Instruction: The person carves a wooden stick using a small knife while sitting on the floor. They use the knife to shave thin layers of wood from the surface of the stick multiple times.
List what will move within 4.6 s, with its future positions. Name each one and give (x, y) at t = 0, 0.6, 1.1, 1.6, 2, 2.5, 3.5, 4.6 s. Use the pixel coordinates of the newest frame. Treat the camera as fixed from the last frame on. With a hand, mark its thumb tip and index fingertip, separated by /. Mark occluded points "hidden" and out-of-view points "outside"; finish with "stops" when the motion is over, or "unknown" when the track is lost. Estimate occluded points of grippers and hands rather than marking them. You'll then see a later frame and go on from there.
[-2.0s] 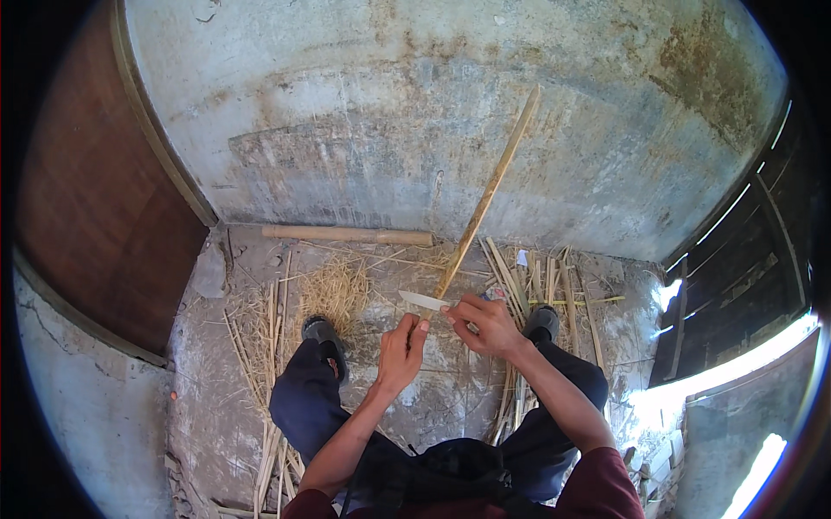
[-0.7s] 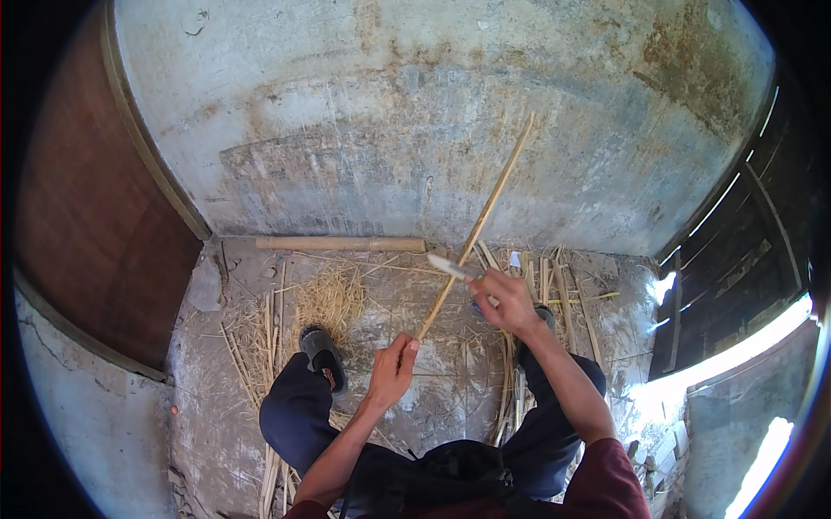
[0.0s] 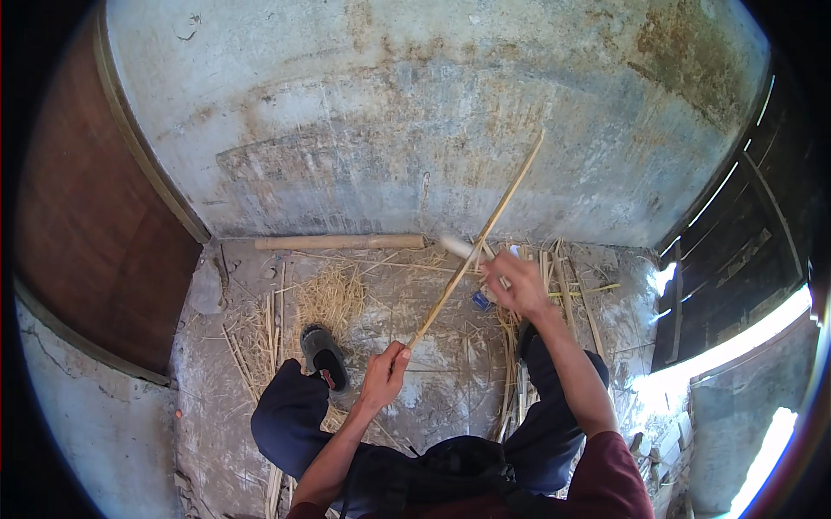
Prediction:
long bamboo stick: (474, 253) (468, 281) (435, 259) (446, 242) (448, 228) (456, 233) (463, 236) (469, 241)
small knife with green handle: (473, 256) (545, 195) (514, 279) (508, 250) (487, 265) (423, 302) (455, 268) (472, 262)
left hand: (407, 352)/(403, 359) (395, 371)/(392, 375) (387, 352)/(378, 362) (397, 324)/(398, 337) (401, 310)/(404, 332) (412, 314)/(408, 332) (416, 318)/(412, 329) (422, 322)/(417, 332)
right hand: (491, 273)/(487, 267) (552, 211)/(549, 202) (518, 292)/(517, 289) (499, 259)/(499, 247) (484, 271)/(489, 257) (435, 320)/(433, 310) (469, 288)/(462, 279) (486, 273)/(480, 268)

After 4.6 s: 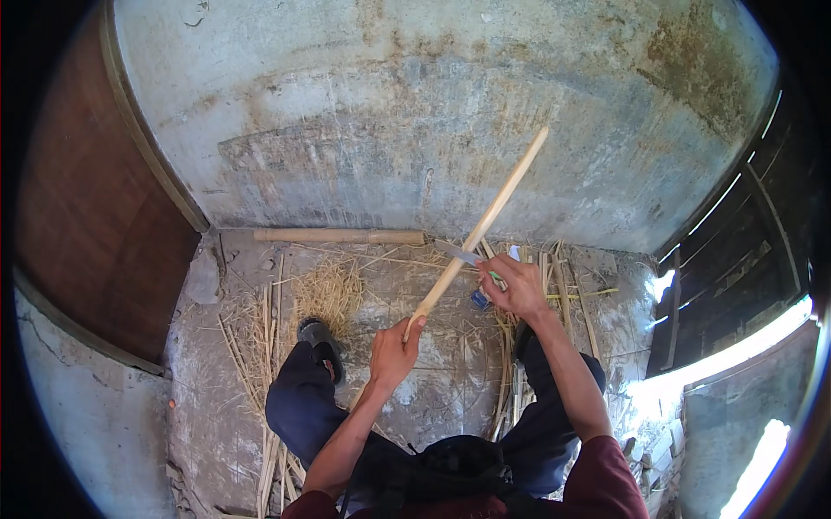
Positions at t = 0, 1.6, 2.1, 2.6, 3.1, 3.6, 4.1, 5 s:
long bamboo stick: (473, 240) (479, 249) (474, 241) (479, 238) (481, 241) (487, 255) (493, 286) (470, 271)
small knife with green handle: (475, 261) (441, 308) (470, 273) (483, 262) (483, 260) (523, 231) (571, 223) (534, 216)
left hand: (422, 320)/(416, 330) (419, 323)/(417, 330) (420, 320)/(415, 330) (418, 323)/(415, 331) (420, 329)/(414, 336) (425, 336)/(418, 344) (423, 356)/(415, 362) (407, 348)/(402, 353)
right hand: (488, 273)/(483, 268) (461, 318)/(457, 306) (482, 287)/(479, 279) (497, 274)/(492, 264) (499, 271)/(493, 259) (532, 250)/(528, 239) (572, 240)/(572, 239) (539, 234)/(543, 222)

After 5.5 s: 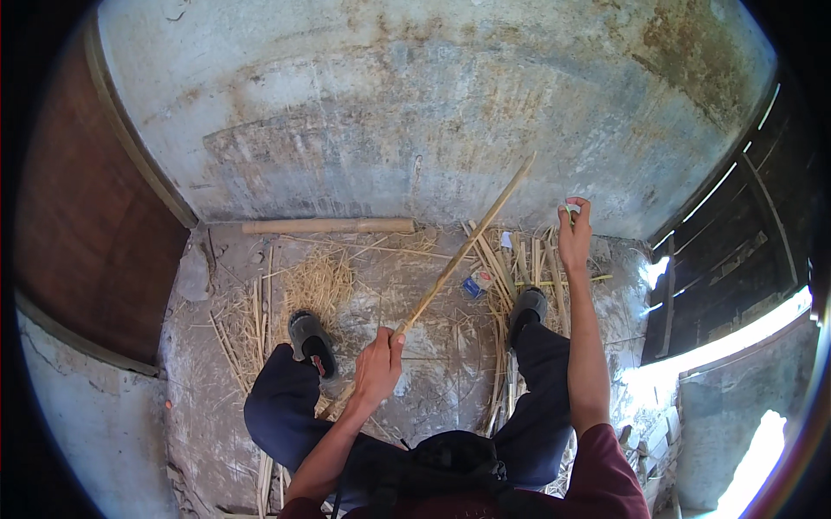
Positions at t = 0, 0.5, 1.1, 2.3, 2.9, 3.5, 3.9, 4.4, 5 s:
long bamboo stick: (457, 258) (452, 233) (456, 226) (456, 229) (453, 229) (453, 228) (453, 227) (458, 230) (450, 230)
small knife with green handle: (571, 208) (424, 289) (412, 309) (410, 304) (407, 305) (406, 302) (407, 301) (415, 301) (432, 278)
left hand: (400, 338)/(392, 341) (404, 319)/(392, 322) (407, 313)/(397, 326) (407, 310)/(398, 329) (400, 310)/(394, 332) (400, 311)/(393, 334) (401, 308)/(399, 333) stops
right hand: (564, 211)/(571, 203) (442, 305)/(438, 293) (427, 324)/(419, 315) (426, 321)/(422, 315) (425, 322)/(418, 314) (426, 320)/(419, 314) (426, 318)/(421, 312) (431, 316)/(425, 308) (450, 293)/(447, 291)

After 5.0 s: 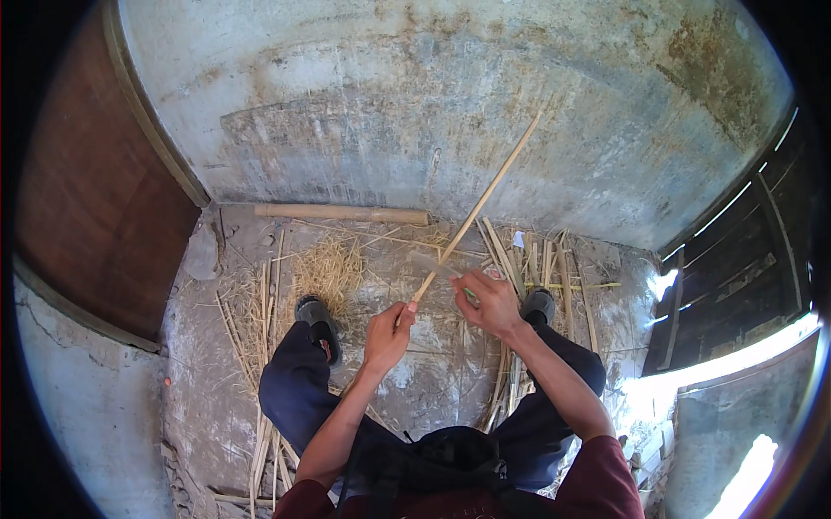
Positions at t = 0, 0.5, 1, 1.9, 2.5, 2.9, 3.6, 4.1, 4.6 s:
long bamboo stick: (466, 224) (475, 234) (479, 264) (464, 286) (464, 289) (459, 282) (475, 206) (482, 212) (484, 212)
small knife with green handle: (445, 271) (469, 261) (534, 217) (541, 220) (566, 204) (577, 204) (447, 279) (434, 293) (435, 295)
left hand: (412, 304)/(409, 319) (416, 313)/(410, 325) (409, 339)/(401, 349) (389, 364)/(381, 373) (385, 365)/(378, 375) (385, 349)/(380, 368) (417, 294)/(435, 317) (426, 302)/(440, 316) (431, 305)/(436, 319)
right hand: (462, 288)/(459, 286) (479, 278)/(477, 276) (541, 231)/(542, 228) (543, 231)/(542, 225) (565, 221)/(565, 217) (576, 217)/(579, 212) (465, 299)/(463, 287) (450, 312)/(448, 305) (453, 313)/(447, 304)

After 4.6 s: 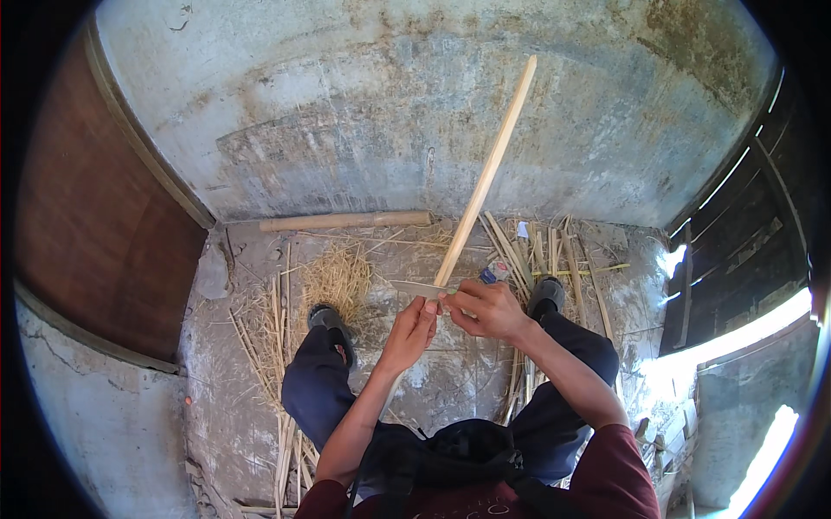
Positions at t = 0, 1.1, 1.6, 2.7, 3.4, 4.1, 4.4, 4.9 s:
long bamboo stick: (475, 205) (473, 207) (462, 206) (465, 205) (473, 213) (486, 204) (495, 204) (480, 208)
small knife with green handle: (434, 291) (464, 268) (432, 295) (441, 290) (465, 257) (483, 236) (483, 243) (504, 209)
left hand: (431, 301)/(439, 315) (428, 305)/(436, 322) (428, 306)/(431, 306) (431, 309)/(428, 311) (434, 316)/(430, 318) (431, 323)/(426, 324) (428, 330)/(424, 329) (417, 337)/(413, 333)
right hand: (453, 307)/(446, 299) (478, 283)/(473, 276) (452, 308)/(447, 302) (460, 301)/(450, 294) (485, 269)/(480, 262) (505, 253)/(501, 247) (508, 260)/(500, 254) (530, 223)/(527, 223)

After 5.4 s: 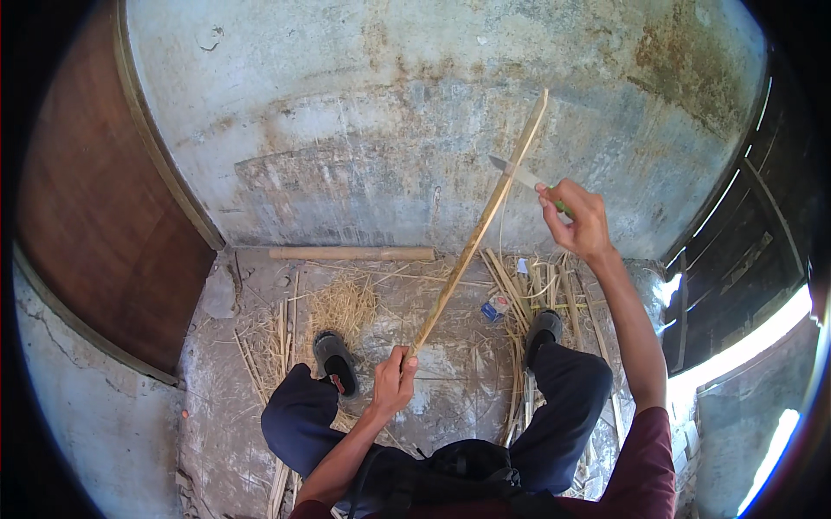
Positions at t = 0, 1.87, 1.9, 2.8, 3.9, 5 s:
long bamboo stick: (473, 243) (461, 237) (461, 238) (466, 249) (471, 252) (465, 261)
small knife with green handle: (532, 182) (431, 316) (430, 317) (421, 331) (434, 327) (457, 298)
left hand: (415, 358)/(410, 357) (424, 330)/(423, 337) (424, 331)/(424, 337) (424, 336)/(431, 343) (428, 337)/(434, 347) (425, 342)/(426, 355)
right hand: (547, 199)/(545, 198) (444, 329)/(440, 319) (443, 329)/(440, 319) (437, 346)/(431, 338) (450, 338)/(440, 329) (468, 311)/(460, 303)

